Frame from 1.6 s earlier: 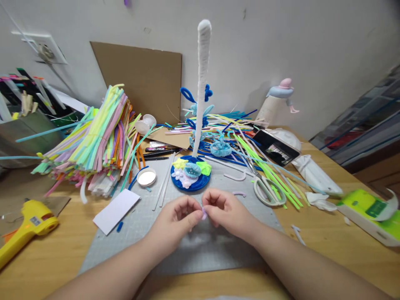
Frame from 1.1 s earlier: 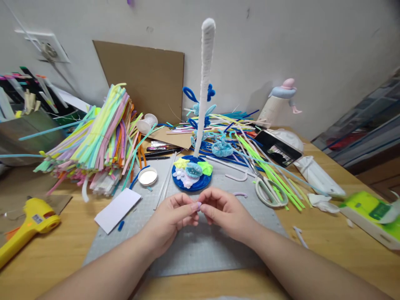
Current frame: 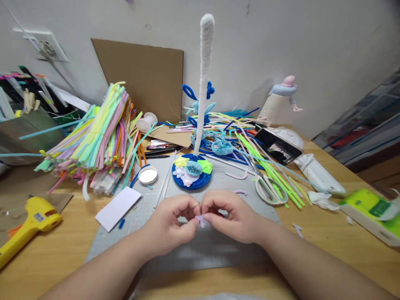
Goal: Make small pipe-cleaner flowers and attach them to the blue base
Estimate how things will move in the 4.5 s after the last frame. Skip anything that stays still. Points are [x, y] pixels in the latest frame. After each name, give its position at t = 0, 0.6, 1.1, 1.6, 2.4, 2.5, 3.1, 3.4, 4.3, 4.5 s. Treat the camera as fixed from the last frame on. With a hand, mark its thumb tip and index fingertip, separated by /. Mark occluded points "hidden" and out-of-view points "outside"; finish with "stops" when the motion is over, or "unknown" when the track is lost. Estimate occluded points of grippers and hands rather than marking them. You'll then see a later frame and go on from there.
small lilac pipe-cleaner flower: [201, 219] [204, 223] [198, 206] [199, 206] [200, 206] [200, 211] [198, 207] [197, 206] [200, 209] [199, 214]
left hand: [200, 222]/[199, 224] [194, 222]/[205, 227] [191, 209]/[193, 212] [195, 212]/[195, 214] [204, 207]/[199, 209] [204, 208]/[202, 216] [198, 204]/[197, 210] [198, 203]/[197, 209] [202, 203]/[200, 211] [203, 206]/[197, 210]
right hand: [205, 217]/[204, 222] [207, 221]/[207, 218] [197, 209]/[200, 212] [198, 213]/[203, 214] [199, 202]/[205, 205] [197, 205]/[203, 207] [199, 209]/[200, 209] [203, 210]/[200, 212] [206, 210]/[200, 212] [206, 213]/[199, 216]

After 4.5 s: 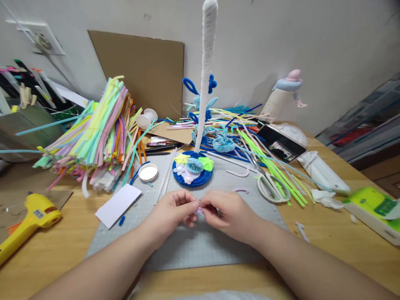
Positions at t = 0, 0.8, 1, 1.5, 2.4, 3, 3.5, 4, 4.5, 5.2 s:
small lilac pipe-cleaner flower: [199, 212] [196, 203] [198, 203] [197, 204] [199, 205] [196, 197] [200, 203] [200, 204] [198, 204] [201, 217]
left hand: [204, 204]/[198, 208] [203, 205]/[200, 207] [202, 204]/[199, 205] [201, 205]/[200, 206] [204, 205]/[199, 206] [199, 197]/[194, 197] [203, 205]/[202, 207] [204, 206]/[198, 209] [202, 205]/[197, 208] [202, 216]/[199, 222]
right hand: [207, 211]/[200, 214] [205, 208]/[198, 209] [204, 210]/[200, 212] [204, 209]/[199, 210] [201, 207]/[201, 213] [203, 196]/[201, 196] [203, 201]/[201, 204] [206, 202]/[203, 205] [204, 209]/[203, 212] [205, 214]/[201, 216]

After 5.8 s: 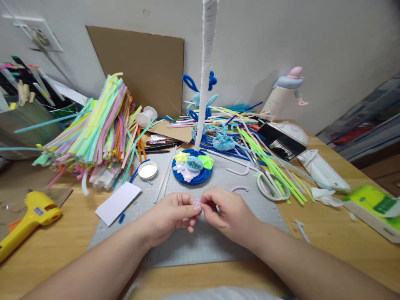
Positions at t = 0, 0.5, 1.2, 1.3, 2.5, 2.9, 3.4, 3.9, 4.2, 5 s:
left hand: [204, 207]/[202, 213] [201, 212]/[199, 213] [202, 206]/[201, 210] [200, 208]/[206, 211] [202, 201]/[200, 209] [201, 200]/[198, 208] [201, 199]/[197, 208] [202, 203]/[199, 209] [203, 202]/[202, 210] [199, 202]/[197, 204]
right hand: [205, 207]/[204, 209] [205, 209]/[202, 210] [202, 207]/[203, 208] [199, 206]/[205, 207] [206, 213]/[202, 218] [206, 208]/[201, 211] [204, 206]/[199, 208] [203, 205]/[201, 209] [206, 210]/[204, 217] [200, 202]/[205, 205]

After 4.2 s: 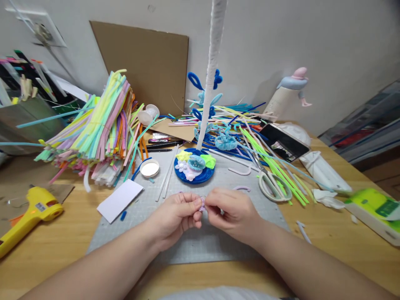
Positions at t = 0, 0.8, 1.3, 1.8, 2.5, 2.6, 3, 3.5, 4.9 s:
small lilac pipe-cleaner flower: [202, 205] [202, 201] [202, 200] [204, 201] [202, 201] [200, 202] [202, 201] [199, 197] [202, 206]
left hand: [207, 201]/[206, 209] [203, 201]/[200, 203] [206, 201]/[201, 202] [210, 203]/[203, 204] [207, 203]/[203, 202] [208, 204]/[203, 204] [207, 201]/[203, 201] [204, 201]/[198, 199] [205, 204]/[203, 204]
right hand: [210, 209]/[207, 216] [203, 201]/[208, 204] [202, 201]/[202, 206] [202, 201]/[208, 204] [202, 202]/[203, 208] [203, 205]/[203, 210] [202, 201]/[207, 204] [201, 197]/[203, 200] [209, 211]/[202, 211]

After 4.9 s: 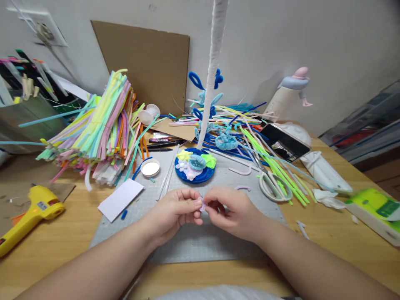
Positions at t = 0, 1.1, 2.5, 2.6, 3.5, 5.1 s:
small lilac pipe-cleaner flower: [202, 205] [202, 197] [200, 205] [201, 205] [204, 202] [207, 190]
right hand: [210, 210]/[203, 210] [205, 202]/[203, 207] [204, 206]/[203, 207] [204, 206]/[204, 207] [205, 204]/[203, 206] [212, 186]/[213, 190]

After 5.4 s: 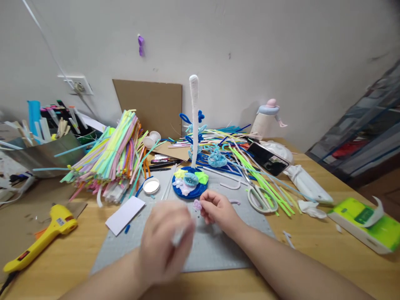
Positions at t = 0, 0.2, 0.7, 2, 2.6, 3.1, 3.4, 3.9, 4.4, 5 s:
small lilac pipe-cleaner flower: [198, 205] [197, 211] [193, 211] [193, 215] [194, 216] [195, 219] [195, 219] [194, 209] stops
right hand: [201, 203]/[203, 206] [198, 209]/[201, 212] [196, 213]/[197, 221] [196, 215]/[195, 214] [198, 216]/[194, 218] [200, 220]/[195, 221] [200, 220]/[195, 222] [195, 212]/[196, 211] [196, 214]/[196, 221] [195, 212]/[197, 219]

